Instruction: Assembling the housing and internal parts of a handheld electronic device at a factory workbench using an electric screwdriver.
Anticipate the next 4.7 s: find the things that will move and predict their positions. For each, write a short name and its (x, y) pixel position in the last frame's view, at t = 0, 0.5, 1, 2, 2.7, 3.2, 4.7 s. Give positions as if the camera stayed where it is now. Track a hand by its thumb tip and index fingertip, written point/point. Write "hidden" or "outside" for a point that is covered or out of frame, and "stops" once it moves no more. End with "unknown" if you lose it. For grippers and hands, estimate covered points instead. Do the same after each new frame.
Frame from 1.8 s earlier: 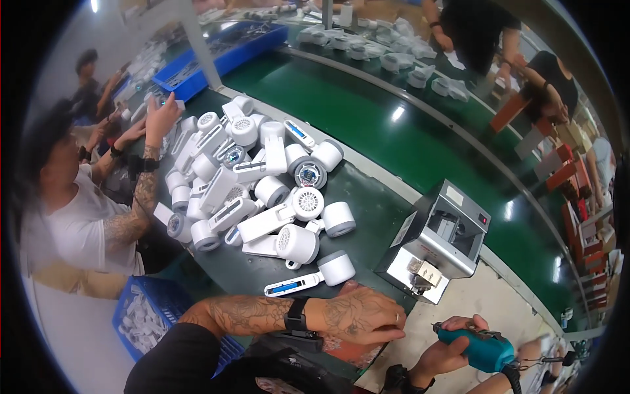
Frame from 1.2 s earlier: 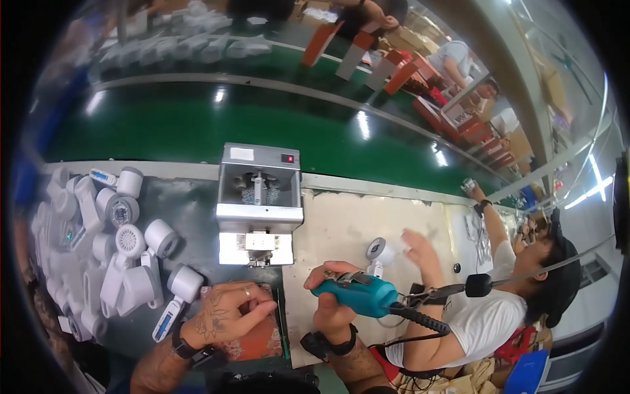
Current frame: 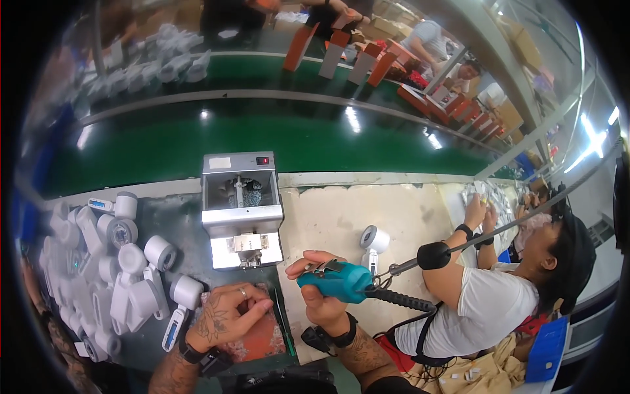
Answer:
teal electric screwdriver: (339, 281) (336, 280) (333, 284) (346, 275) (405, 318) (408, 307) (305, 284)
white handheld fan: (372, 250) (372, 250) (372, 250) (372, 250) (368, 249) (318, 299) (271, 306)
left hand: (267, 304)/(264, 303) (268, 304)/(263, 303) (268, 304)/(264, 302) (277, 308)/(271, 303) (377, 271)/(358, 252) (314, 311)/(309, 298) (274, 318)/(265, 292)
right hand: (303, 292)/(310, 250) (297, 292)/(308, 247) (303, 294)/(302, 253) (317, 286)/(323, 253) (376, 323)/(388, 294) (400, 318)/(382, 276) (295, 301)/(276, 266)

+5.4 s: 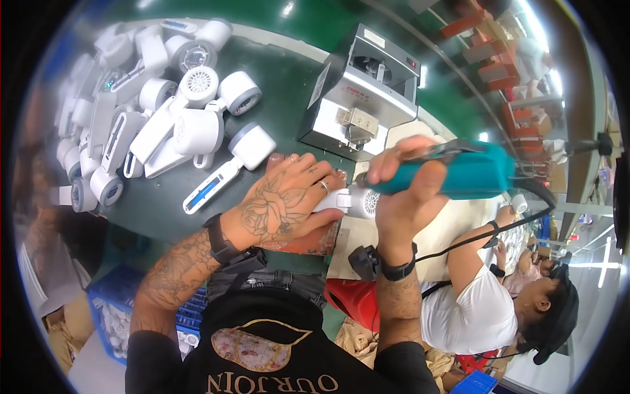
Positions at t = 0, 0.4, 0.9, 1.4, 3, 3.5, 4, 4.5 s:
teal electric screwdriver: (445, 171) (442, 123) (444, 218) (428, 212) (451, 191) (470, 276) (469, 276) (488, 222)
white handheld fan: (337, 201) (335, 200) (336, 200) (354, 199) hidden hidden hidden hidden
white handheld fan: hidden hidden hidden hidden (471, 206) (471, 206) (449, 204) (355, 210)
left hand: (334, 215)/(341, 183) (332, 212)/(338, 183) (329, 211)/(342, 184) (325, 209)/(341, 181) (61, 93)/(51, 86) (443, 204)/(433, 182) (435, 206)/(431, 188) (340, 216)/(339, 195)
right hand: (442, 172)/(403, 146) (429, 103)/(398, 105) (438, 231)/(403, 186) (379, 210)/(378, 197) (433, 181)/(428, 163) (461, 278)/(447, 238) (461, 278)/(450, 245) (494, 236)/(449, 186)

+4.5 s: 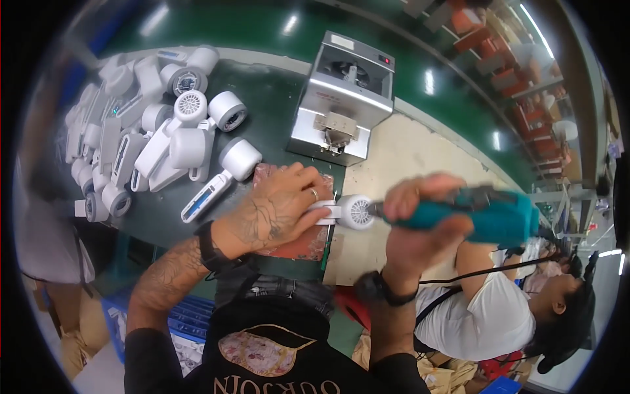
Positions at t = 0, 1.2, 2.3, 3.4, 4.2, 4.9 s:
teal electric screwdriver: (467, 216) (403, 174) (414, 152) (408, 207) (432, 231) (422, 187)
white handheld fan: (330, 212) (311, 206) (311, 206) (322, 217) hidden hidden
left hand: (325, 221)/(324, 201) (320, 225)/(324, 190) (316, 214)/(326, 187) (313, 223)/(325, 196) (72, 122)/(66, 113) (78, 126)/(75, 113)
right hand: (471, 229)/(423, 181) (384, 176)/(364, 161) (400, 142)/(370, 136) (377, 211)/(371, 186) (408, 237)/(407, 205) (393, 177)/(404, 168)

